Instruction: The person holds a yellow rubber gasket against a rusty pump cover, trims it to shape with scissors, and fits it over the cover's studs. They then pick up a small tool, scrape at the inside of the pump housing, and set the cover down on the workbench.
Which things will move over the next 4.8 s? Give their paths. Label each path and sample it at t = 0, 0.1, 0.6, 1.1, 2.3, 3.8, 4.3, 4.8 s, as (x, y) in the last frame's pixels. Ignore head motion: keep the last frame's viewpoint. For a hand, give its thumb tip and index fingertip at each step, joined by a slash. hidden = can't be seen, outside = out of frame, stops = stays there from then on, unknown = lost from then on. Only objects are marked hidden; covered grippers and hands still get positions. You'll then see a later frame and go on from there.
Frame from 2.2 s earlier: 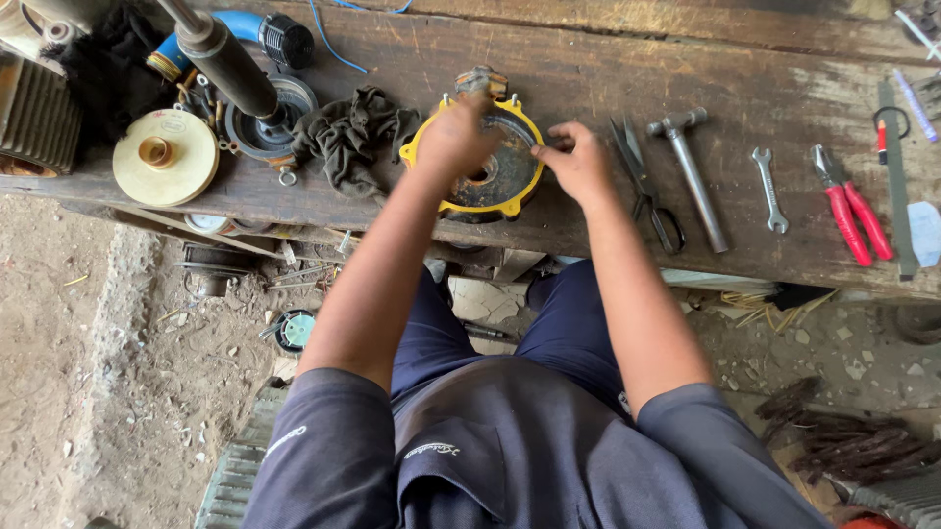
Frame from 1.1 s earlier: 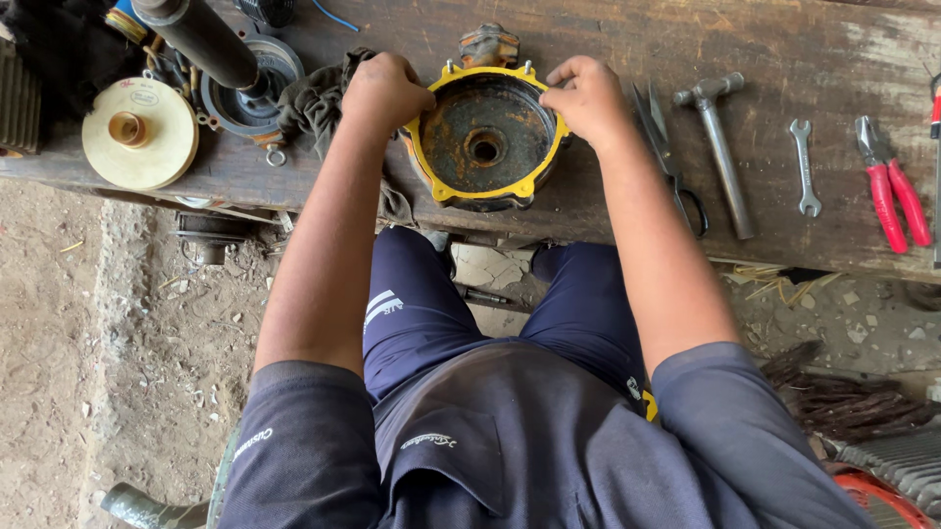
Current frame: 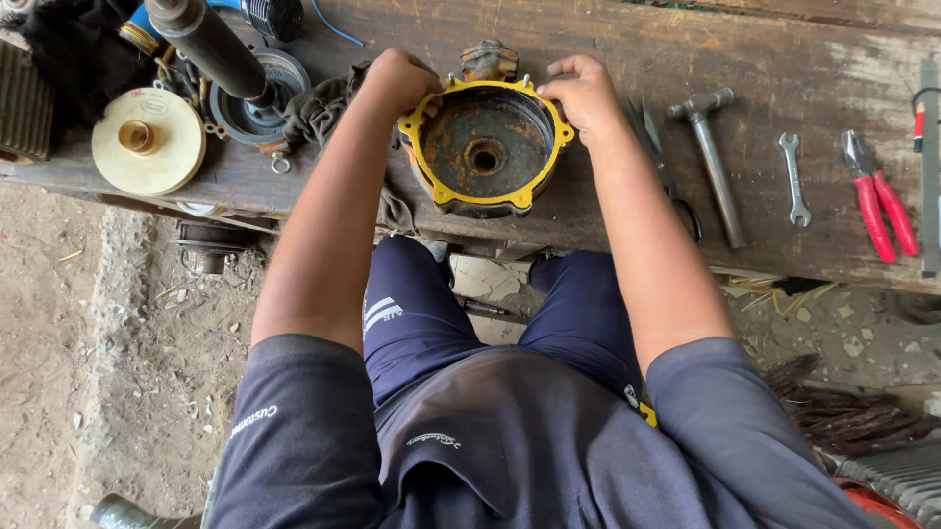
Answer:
left hand: (442, 84)/(440, 84) (444, 82)/(441, 82) (444, 86)/(443, 83) (444, 89)/(441, 80) (443, 79)/(440, 83) (446, 60)/(450, 64) (482, 83)/(470, 76) (502, 86)/(486, 86)
right hand: (540, 87)/(546, 68) (536, 85)/(543, 66) (537, 89)/(537, 68) (540, 86)/(538, 69) (532, 85)/(528, 80) (532, 82)/(525, 76) stops

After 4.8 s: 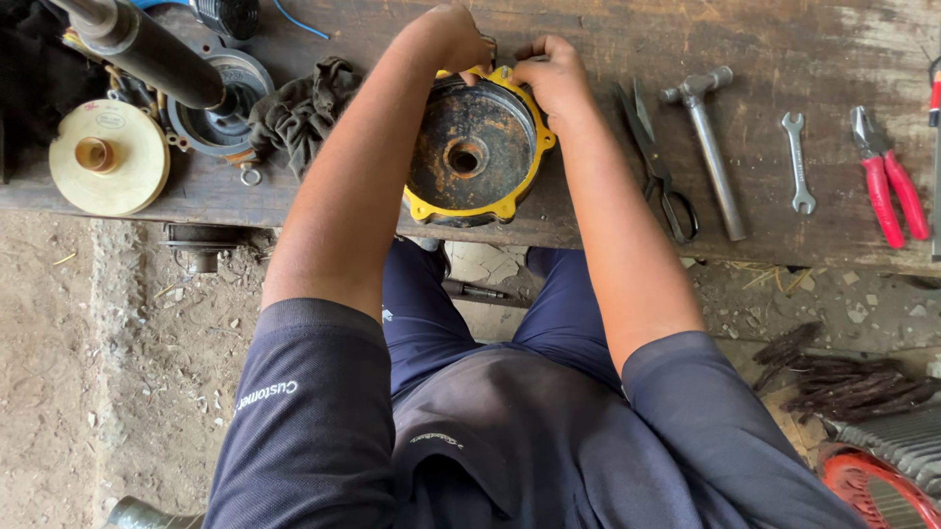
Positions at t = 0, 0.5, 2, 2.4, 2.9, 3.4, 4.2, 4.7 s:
yellow rubber gasket: (470, 145) (468, 143) (500, 113) (542, 198) (524, 263) (500, 262) (497, 282) (500, 301)
left hand: (486, 69)/(469, 70) (497, 70)/(491, 75) (449, 24)/(451, 30) (405, 180)/(383, 148) (575, 280)/(577, 254) (564, 260)/(570, 245) (554, 257)/(563, 242) (559, 265)/(564, 249)
right hand: (513, 73)/(516, 53) (513, 69)/(518, 50) (584, 172)/(581, 153) (619, 217)/(632, 194) (595, 272)/(601, 261) (606, 256)/(593, 244) (578, 265)/(590, 262) (597, 261)/(606, 263)

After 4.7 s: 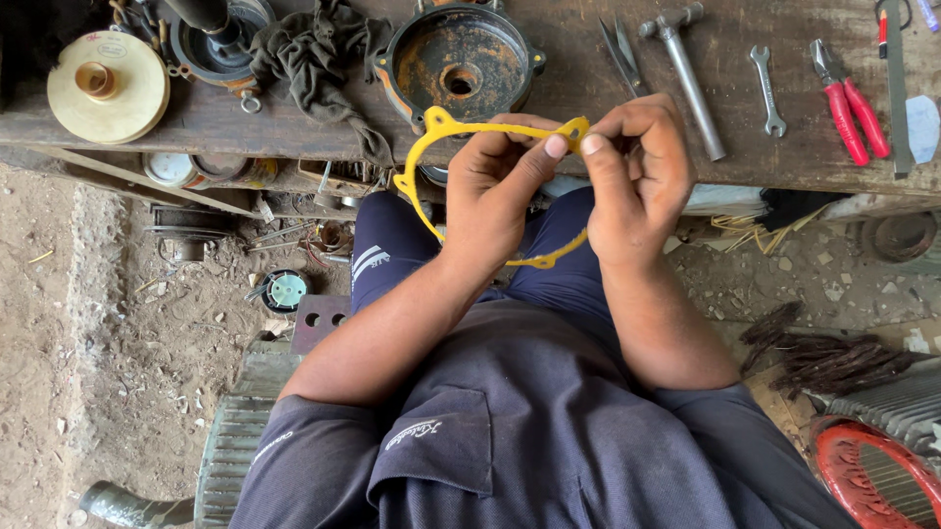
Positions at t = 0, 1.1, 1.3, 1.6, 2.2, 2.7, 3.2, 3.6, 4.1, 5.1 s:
yellow rubber gasket: (500, 191) (482, 142) (486, 138) (489, 157) (500, 174) (498, 170) (499, 193) (492, 154) (463, 145) (450, 135)
left hand: (556, 147)/(560, 134) (550, 136)/(548, 130) (537, 129)/(535, 133) (537, 129)/(535, 139) (532, 135)/(540, 129) (550, 149)/(560, 135) (553, 134)/(560, 131) (517, 103)/(523, 99) (494, 102)/(496, 76) (492, 89)/(488, 76)
right hand: (591, 140)/(600, 141) (563, 146)/(579, 111) (561, 144)/(577, 109) (568, 143)/(584, 106) (568, 136)/(592, 121) (573, 145)/(585, 133) (585, 130)/(594, 133) (690, 106)/(687, 110) (566, 153)/(561, 123) (534, 173)/(534, 158)

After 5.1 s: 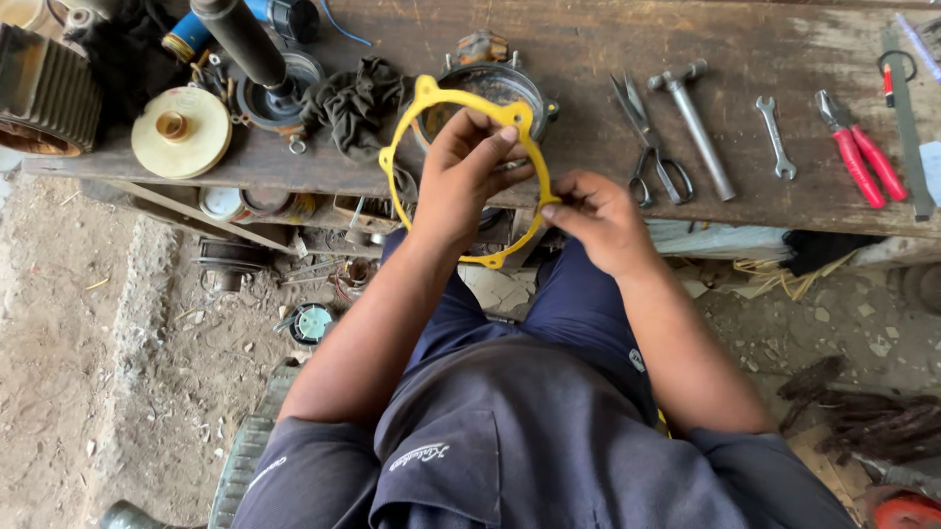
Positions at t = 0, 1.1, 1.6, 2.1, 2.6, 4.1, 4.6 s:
yellow rubber gasket: (470, 175) (534, 169) (535, 156) (545, 204) (539, 188) (547, 191) (550, 193)
left hand: (508, 133)/(505, 123) (448, 203)/(452, 191) (435, 191)/(426, 167) (493, 133)/(498, 126) (452, 123)/(462, 118) (432, 188)/(433, 169) (438, 188)/(439, 168)
right hand: (550, 212)/(549, 198) (639, 188)/(635, 169) (641, 160)/(639, 133) (614, 156)/(604, 112) (624, 165)/(618, 110) (639, 142)/(645, 99) (645, 146)/(644, 103)

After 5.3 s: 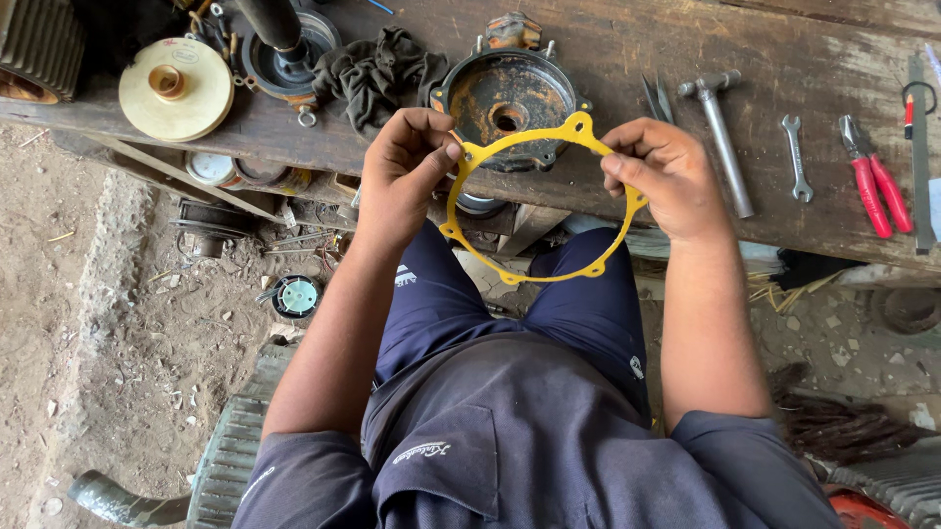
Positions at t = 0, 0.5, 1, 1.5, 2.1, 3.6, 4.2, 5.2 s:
yellow rubber gasket: (543, 203) (575, 228) (566, 188) (640, 190) (827, 115) (769, 101) stops
rusty round pump cover: (509, 109) (510, 111) (516, 135) stops
large black-handled scissors: (659, 106) (659, 106) (659, 106) (659, 106) (659, 106) (729, 214) hidden (856, 288)
left hand: (453, 149)/(447, 125) (470, 120)/(435, 97) (477, 162)/(437, 128) (456, 148)/(438, 138) (404, 200)/(401, 180) (597, 256)/(592, 238) (639, 244)/(653, 229) (547, 211)/(539, 170)
right hand: (611, 162)/(605, 148) (635, 201)/(631, 191) (633, 163)/(628, 151) (726, 181)/(726, 170) (891, 145)/(880, 148) (657, 257)/(661, 236) (703, 290)/(711, 261) (760, 264)/(776, 227)

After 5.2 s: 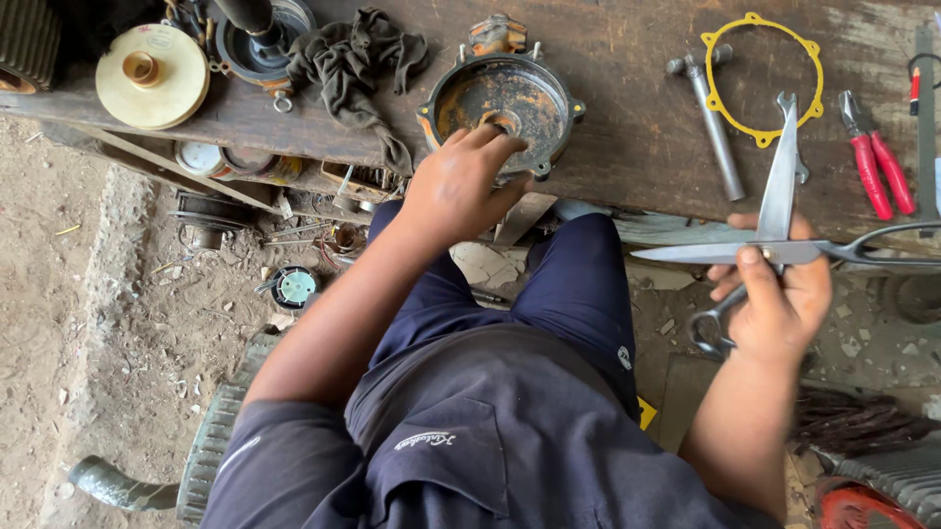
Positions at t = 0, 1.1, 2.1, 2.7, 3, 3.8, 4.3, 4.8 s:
rusty round pump cover: (498, 115) (494, 126) (487, 127) (491, 134) stops
large black-handled scissors: (773, 253) (690, 208) (785, 215) (742, 153) (692, 109) (669, 81) (666, 86) (660, 83)
left hand: (529, 195)/(521, 153) (565, 187)/(555, 124) (539, 191)/(550, 134) (559, 177)/(553, 129) (569, 187)/(566, 140) (575, 192)/(571, 143) stops
right hand: (748, 248)/(766, 209) (711, 255)/(708, 188) (804, 235)/(756, 193) (732, 165)/(691, 151) (683, 143)/(655, 144) (669, 134)/(650, 130) (665, 135)/(649, 132) (656, 131)/(642, 127)

